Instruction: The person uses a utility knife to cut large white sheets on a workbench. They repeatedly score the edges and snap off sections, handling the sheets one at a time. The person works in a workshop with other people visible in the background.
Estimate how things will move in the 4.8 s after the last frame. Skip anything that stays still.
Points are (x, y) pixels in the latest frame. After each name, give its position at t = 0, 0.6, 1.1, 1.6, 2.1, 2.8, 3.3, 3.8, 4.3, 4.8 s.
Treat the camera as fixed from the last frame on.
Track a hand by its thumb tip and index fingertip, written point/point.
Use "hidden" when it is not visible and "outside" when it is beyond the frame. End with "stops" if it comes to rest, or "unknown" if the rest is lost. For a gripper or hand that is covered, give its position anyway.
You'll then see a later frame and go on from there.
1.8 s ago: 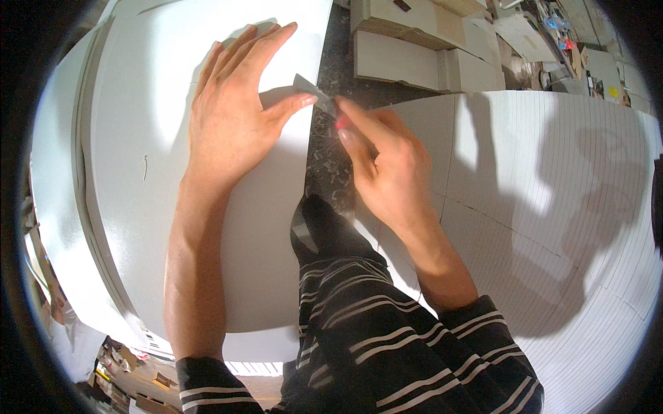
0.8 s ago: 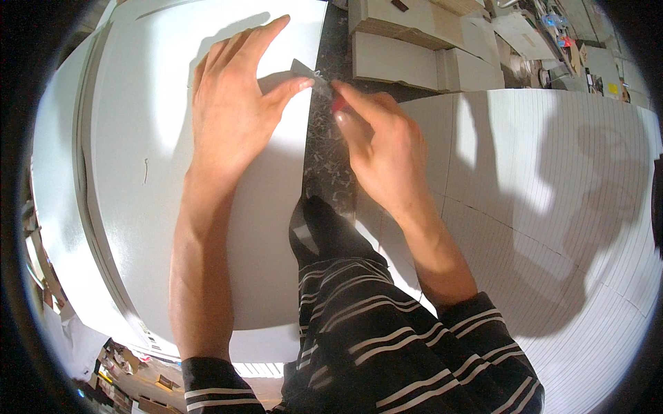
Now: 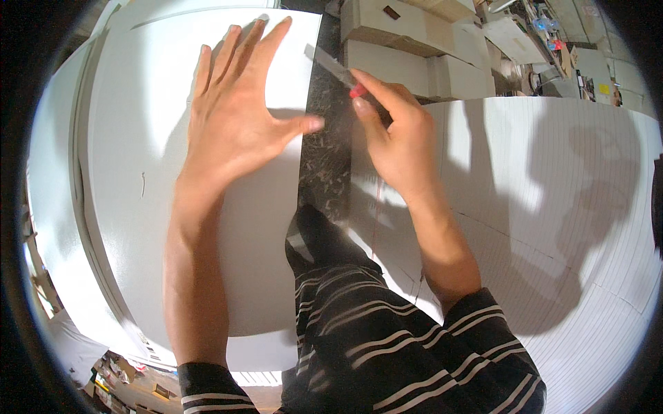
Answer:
red and black utility knife: (355, 90) (339, 93) (338, 90) (336, 78) (341, 81) (339, 49) (338, 35) (342, 38) (383, 67) (331, 20)
left hand: (306, 106)/(285, 25) (294, 83)/(276, 29) (295, 88)/(295, 66) (295, 85)/(297, 57) (252, 67)/(263, 39) (257, 69)/(268, 42) (256, 73)/(268, 44) (256, 71)/(264, 44) (246, 64)/(253, 38) (203, 53)/(207, 35)
right hand: (356, 103)/(357, 76) (340, 106)/(341, 85) (340, 101)/(342, 79) (342, 92)/(344, 69) (343, 94)/(347, 74) (346, 63)/(345, 46) (343, 44)/(344, 27) (343, 50)/(344, 35) (380, 39)/(375, 42) (318, 17)/(320, 9)

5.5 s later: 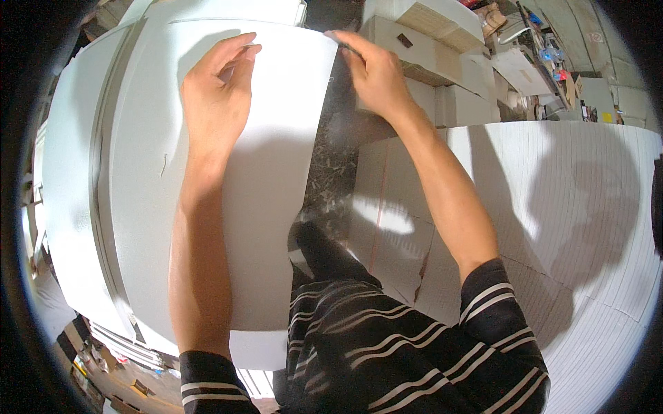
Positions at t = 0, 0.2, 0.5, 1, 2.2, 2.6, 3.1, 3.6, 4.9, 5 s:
red and black utility knife: (346, 50) (332, 99) (333, 248) (352, 43) (323, 249) (346, 201) (309, 174) (311, 212) (313, 238) (320, 234)
left hand: (255, 51)/(251, 37) (258, 46)/(256, 31) (251, 51)/(255, 34) (251, 54)/(252, 36) (262, 36)/(259, 21) (257, 43)/(257, 29) (238, 61)/(235, 41) (250, 64)/(244, 43) (253, 63)/(247, 42) (254, 60)/(249, 39)
right hand: (347, 55)/(332, 33) (343, 115)/(323, 91) (307, 254)/(282, 243) (338, 46)/(334, 27) (305, 278)/(280, 275) (335, 207)/(332, 179) (302, 187)/(298, 163) (306, 204)/(287, 183) (310, 240)/(283, 240) (310, 240)/(283, 241)

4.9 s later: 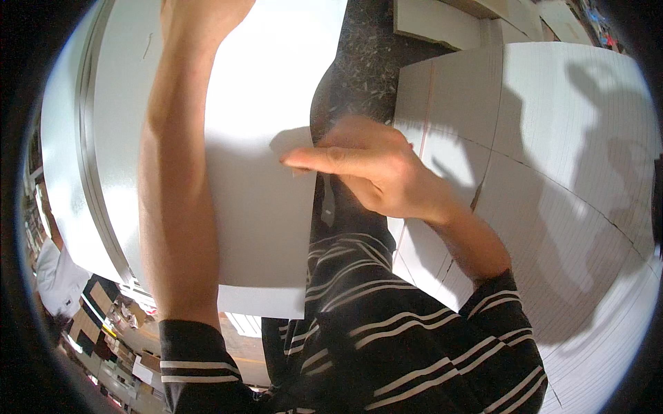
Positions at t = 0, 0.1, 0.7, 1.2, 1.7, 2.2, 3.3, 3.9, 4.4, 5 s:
red and black utility knife: (329, 153) (340, 149) (415, 128) (320, 148) (324, 173) (328, 139) (337, 153) (376, 61) (386, 243) (364, 114)
white notched panel: (218, 72) (218, 72) (218, 72) (218, 72) (218, 72) (218, 72) (208, 59) (250, 42) (239, 50) (239, 50)
left hand: outside outside outside outside outside outside (180, 16)/outside outside outside outside
right hand: (326, 158)/(284, 155) (327, 158)/(285, 158) (328, 164)/(282, 164) (322, 146)/(287, 126) (329, 164)/(288, 161) (323, 142)/(275, 140) (327, 172)/(311, 127) (367, 61)/(338, 34) (366, 255)/(334, 251) (350, 113)/(320, 91)

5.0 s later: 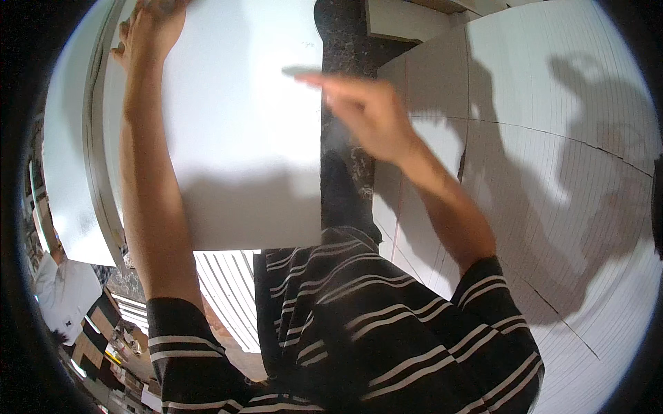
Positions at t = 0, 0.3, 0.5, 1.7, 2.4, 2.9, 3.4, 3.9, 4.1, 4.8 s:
red and black utility knife: (331, 97) (372, 260) (366, 248) (294, 2) outside (176, 22) (122, 30) (134, 36) (125, 47) (139, 9)
white notched panel: (228, 57) (228, 57) (228, 57) (178, 3) hidden (76, 52) (79, 82) (79, 77) (65, 85) (55, 97)
left hand: outside (180, 3)/outside (244, 21)/outside (248, 117)/(254, 84) (141, 107)/(115, 77) (67, 113)/(71, 112) (89, 149)/(101, 161) (75, 137)/(61, 144) (67, 136)/(66, 137) (81, 164)/(61, 140)
right hand: (320, 99)/(292, 82) (332, 289)/(304, 294) (363, 253)/(350, 234) (278, 11)/(276, 16) outside (177, 25)/(188, 24) (130, 41)/(142, 37) (139, 52)/(147, 41) (130, 61)/(137, 52) (143, 19)/(157, 11)

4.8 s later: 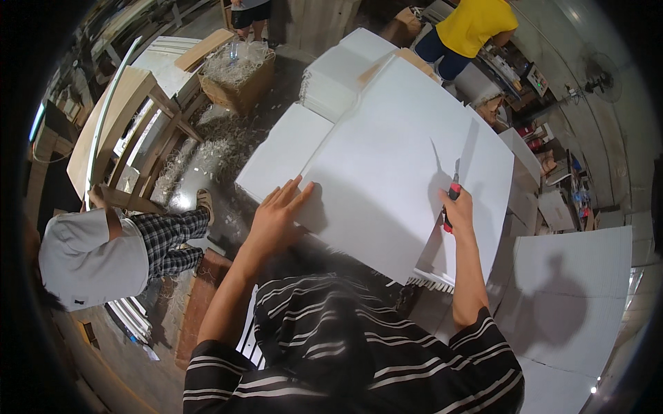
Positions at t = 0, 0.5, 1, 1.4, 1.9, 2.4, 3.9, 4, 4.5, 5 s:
red and black utility knife: (454, 193) (453, 179) (403, 167) (403, 167) (403, 167) (403, 167) hidden hidden (433, 348) (459, 350)
white notched panel: (385, 171) (380, 161) (444, 210) stops
white notched panel: (283, 153) (283, 153) (283, 153) (283, 153) (290, 165) (290, 163) (451, 179) (453, 189) (460, 279) (484, 296)
left hand: (305, 231)/(312, 184) (310, 237)/(326, 189) (250, 262)/(248, 248) (214, 318)/(212, 311) (210, 328)/(211, 324) (212, 320)/(214, 318) (284, 210)/(290, 183) (298, 200)/(305, 177) (419, 254)/(418, 239) (431, 302)/(418, 301)
right hand: (439, 191)/(445, 195) (444, 182)/(464, 169) (244, 177)/(247, 168) (298, 182)/(313, 174) (314, 176)/(338, 175) (317, 169)/(336, 179) (434, 229)/(446, 212) (433, 233)/(445, 218) (440, 352)/(429, 352) (466, 354)/(456, 359)

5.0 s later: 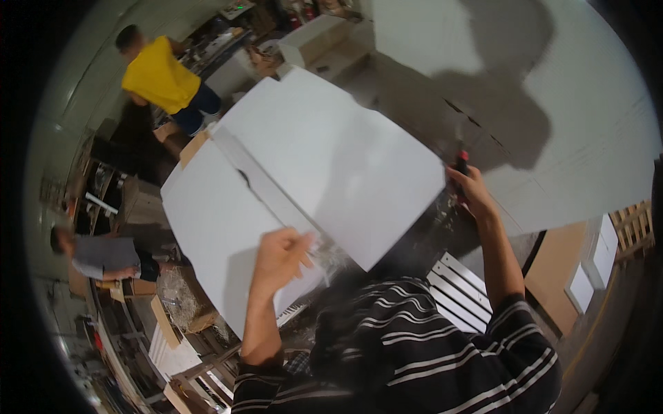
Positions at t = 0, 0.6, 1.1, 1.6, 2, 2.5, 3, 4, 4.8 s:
red and black utility knife: (461, 161) (421, 217) (411, 215) (398, 205) (408, 192) (407, 194) (389, 207) (436, 221) (466, 225)
white notched panel: (331, 164) (345, 167) (352, 164) (354, 164) (360, 165) (361, 166) (359, 165) (320, 177) (321, 196)
left hand: (309, 238)/(305, 252) (427, 159)/(411, 167) (422, 151)/(405, 160) (424, 148)/(410, 151) (425, 147)/(412, 149) (424, 147)/(413, 149) (421, 147)/(410, 149) (346, 75)/(343, 74) (320, 80)/(299, 76)
right hand: (449, 166)/(454, 178) (439, 177)/(430, 187) (439, 195)/(425, 201) (413, 209)/(421, 196) (422, 198)/(428, 189) (421, 201)/(427, 193) (404, 213)/(405, 209) (452, 220)/(458, 196) (474, 211)/(470, 188)

